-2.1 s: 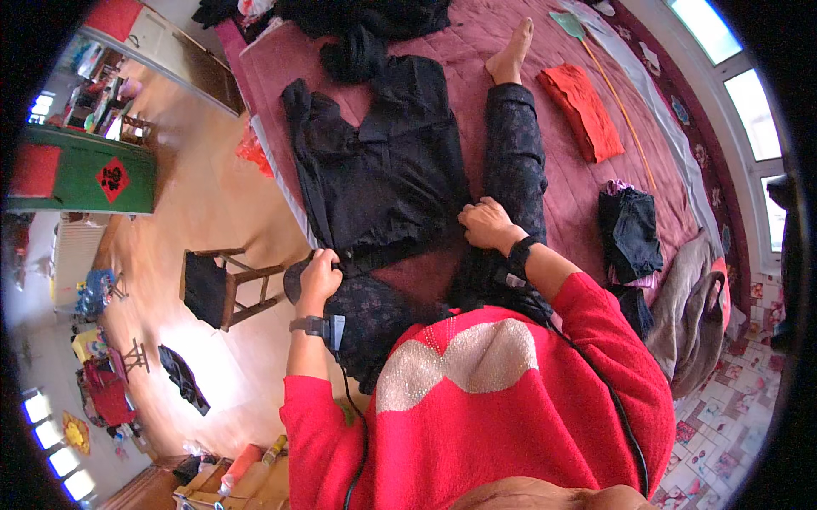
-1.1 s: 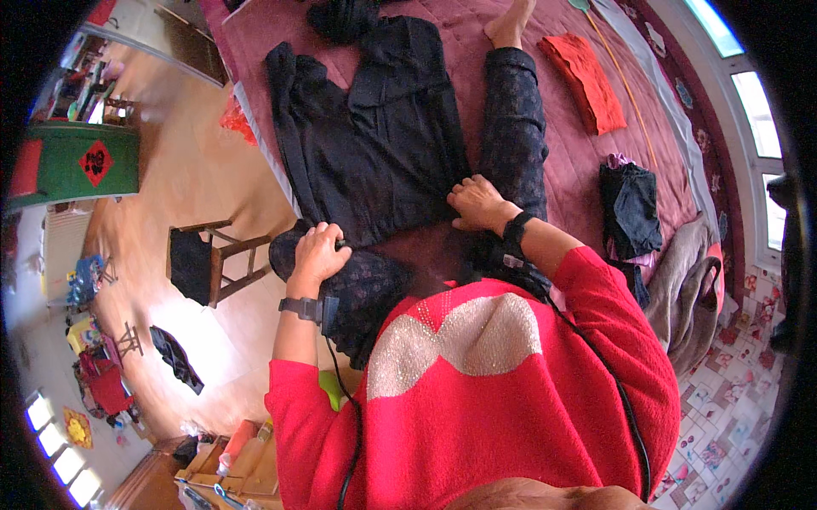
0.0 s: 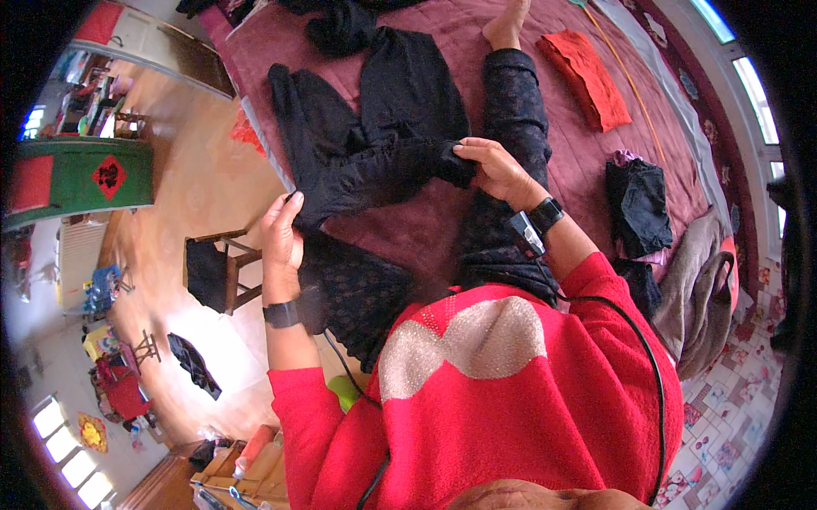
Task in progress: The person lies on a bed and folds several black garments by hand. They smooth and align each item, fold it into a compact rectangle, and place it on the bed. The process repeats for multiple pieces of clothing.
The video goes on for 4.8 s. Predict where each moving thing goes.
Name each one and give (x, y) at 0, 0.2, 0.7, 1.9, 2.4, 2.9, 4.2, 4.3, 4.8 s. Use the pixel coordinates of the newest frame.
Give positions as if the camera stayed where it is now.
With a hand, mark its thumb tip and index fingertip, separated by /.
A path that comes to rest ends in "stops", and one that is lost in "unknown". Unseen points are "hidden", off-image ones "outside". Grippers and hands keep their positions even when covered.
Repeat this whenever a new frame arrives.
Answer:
black leggings: (373, 147) (371, 141) (374, 135) (379, 130) (375, 131) (369, 128) (524, 189) (533, 190) (576, 186)
left hand: (296, 195)/(301, 187) (302, 184)/(310, 179) (381, 197)/(386, 178) (366, 183)/(362, 167) (369, 198)/(376, 171) (353, 195)/(348, 170) (410, 188)/(409, 180) (408, 183)/(408, 175) (437, 151)/(436, 131)
right hand: (455, 149)/(450, 148) (432, 157)/(427, 153) (404, 181)/(395, 168) (418, 199)/(405, 186) (428, 209)/(400, 205) (442, 170)/(417, 156) (668, 188)/(654, 154) (677, 189)/(666, 158) (720, 222)/(719, 197)

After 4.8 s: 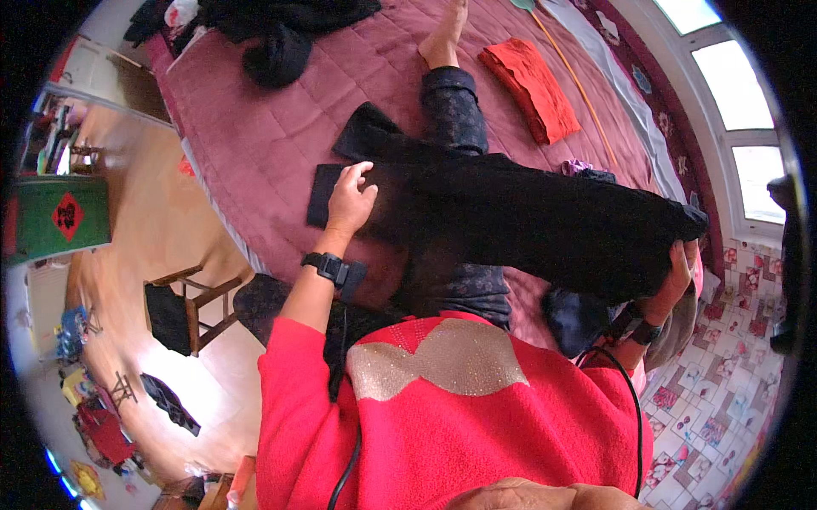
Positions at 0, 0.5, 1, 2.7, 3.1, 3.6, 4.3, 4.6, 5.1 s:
black leggings: (517, 217) (519, 223) (518, 224) (447, 118) (381, 144) (377, 148) (391, 197) (387, 194) (368, 204)
left hand: (374, 186)/(371, 165) (395, 206)/(399, 192) (382, 194)/(382, 174) (235, 133)/(231, 128) (250, 197)/(247, 192) (251, 204)/(248, 198) (268, 240)/(271, 237) (273, 228)/(267, 231) (271, 221)/(265, 212)
right hand: (676, 240)/(676, 212) (686, 250)/(687, 230) (683, 249)/(685, 230) (659, 165)/(654, 152) (555, 170)/(548, 169) (484, 141)/(481, 143) (531, 203)/(531, 188) (543, 198)/(543, 179) (507, 174)/(519, 153)

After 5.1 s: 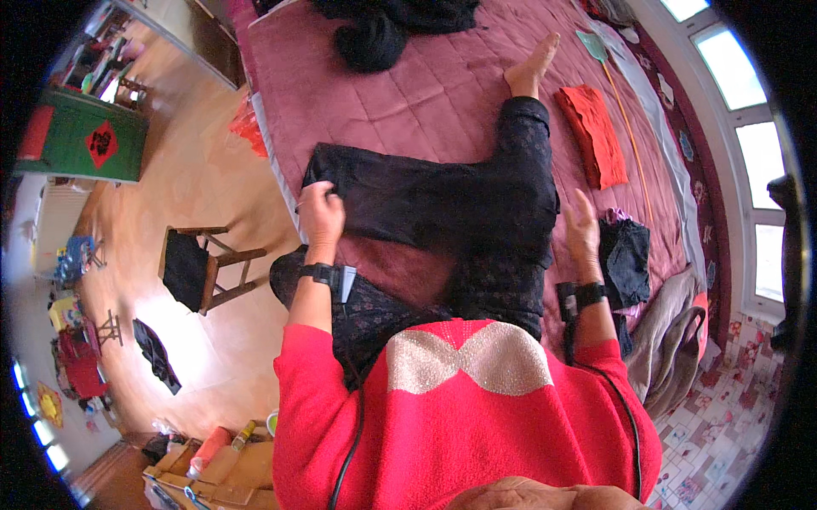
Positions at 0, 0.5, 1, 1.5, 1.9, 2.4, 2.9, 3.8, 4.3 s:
black leggings: (431, 204) (417, 198) (415, 200) (416, 201) (444, 201) (511, 211) (522, 220) (507, 221) (447, 137)
left hand: (332, 196)/(328, 186) (309, 187)/(293, 182) (311, 183)/(312, 181) (299, 177)/(307, 172) (365, 165)/(374, 160) (459, 226)/(462, 194) (428, 199)/(423, 194) (465, 215)/(462, 206) (342, 164)/(347, 156)
right hand: (562, 208)/(575, 191) (517, 193)/(538, 171) (518, 193)/(537, 173) unknown

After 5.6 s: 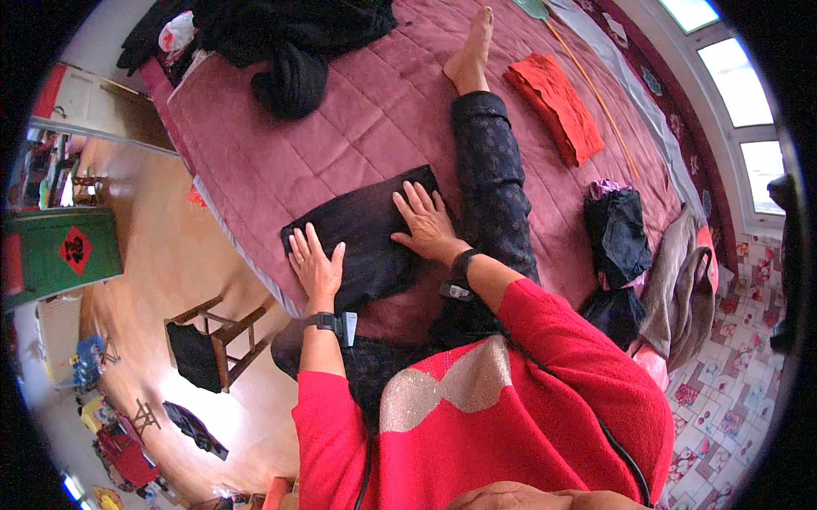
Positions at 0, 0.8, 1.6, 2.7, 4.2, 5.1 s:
black leggings: (368, 236) (363, 244) (377, 234) (344, 299) (363, 245) (376, 247)
left hand: (342, 243)/(307, 221) (336, 309)/(305, 273) (362, 286)/(365, 281) (237, 252)/(233, 236) (358, 240)/(338, 215) (352, 246)/(323, 230)
right hand: (394, 235)/(394, 193) (440, 261)/(419, 218) (366, 290)/(354, 266) (402, 172)/(368, 153) (365, 238)/(360, 208) (374, 169)/(383, 145)

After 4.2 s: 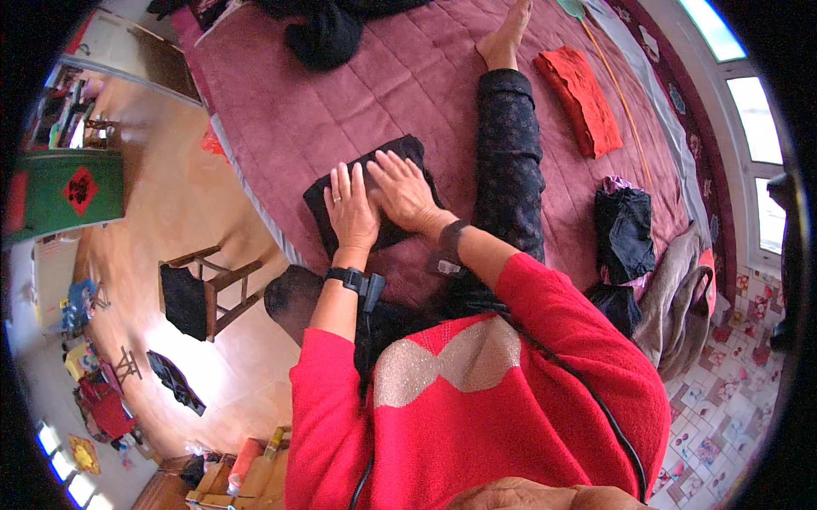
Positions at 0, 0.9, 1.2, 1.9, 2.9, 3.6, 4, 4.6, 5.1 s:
black knit sweater: (325, 33) (325, 33) (325, 33) (303, 100) (305, 118) (341, 150) (356, 129) (323, 113) (313, 108)
left hand: (369, 192)/(353, 165) (362, 198)/(335, 178) (365, 200)/(337, 178) (366, 200)/(340, 177) (363, 195)/(336, 180) (366, 217)/(350, 188) (347, 177)/(320, 130) (340, 185)/(327, 174) (338, 197)/(330, 178)
right hand: (377, 190)/(375, 161) (395, 127)/(406, 106) (337, 70)/(330, 44) (247, 214)/(248, 195) (347, 108)/(343, 101) (408, 185)/(418, 193) (382, 130)/(387, 133) (365, 20)/(366, 0) outside

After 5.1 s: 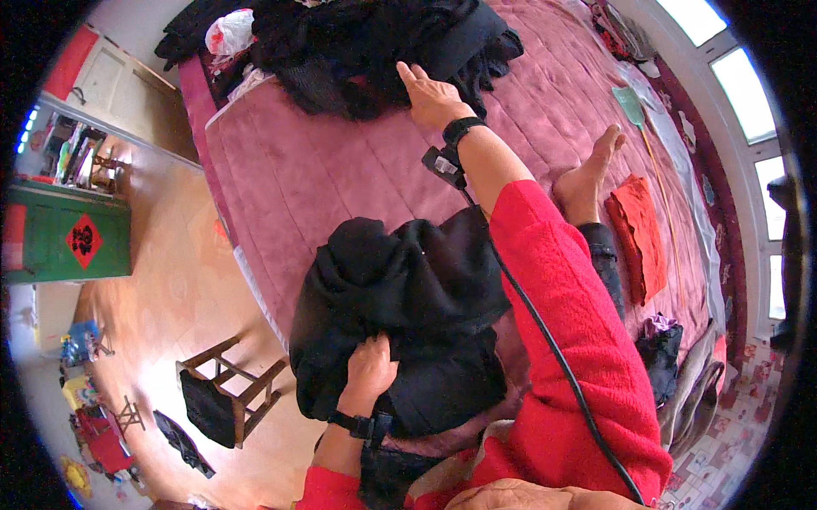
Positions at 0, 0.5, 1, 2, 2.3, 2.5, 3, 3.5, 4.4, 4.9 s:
black knit sweater: (377, 283) (391, 287) (589, 438) stops
black elastic-waist trousers: (457, 48) (462, 74) (488, 346) (477, 425) (482, 450) (461, 424) (463, 469) (410, 509) outside (454, 448)
left hand: (393, 359)/(383, 337) (391, 351)/(380, 330) (368, 362)/(387, 345) (322, 504)/(305, 466) outside/(312, 478) outside/(313, 479) outside/(257, 484) outside outside outside/(335, 509)
right hand: (422, 102)/(404, 61) (441, 163)/(436, 157) (463, 453)/(452, 446) (468, 438)/(460, 425) (464, 426)/(452, 397) (441, 416)/(427, 394) (475, 462)/(475, 463) (455, 479)/(447, 480) (426, 357)/(429, 333) (442, 480)/(433, 480)

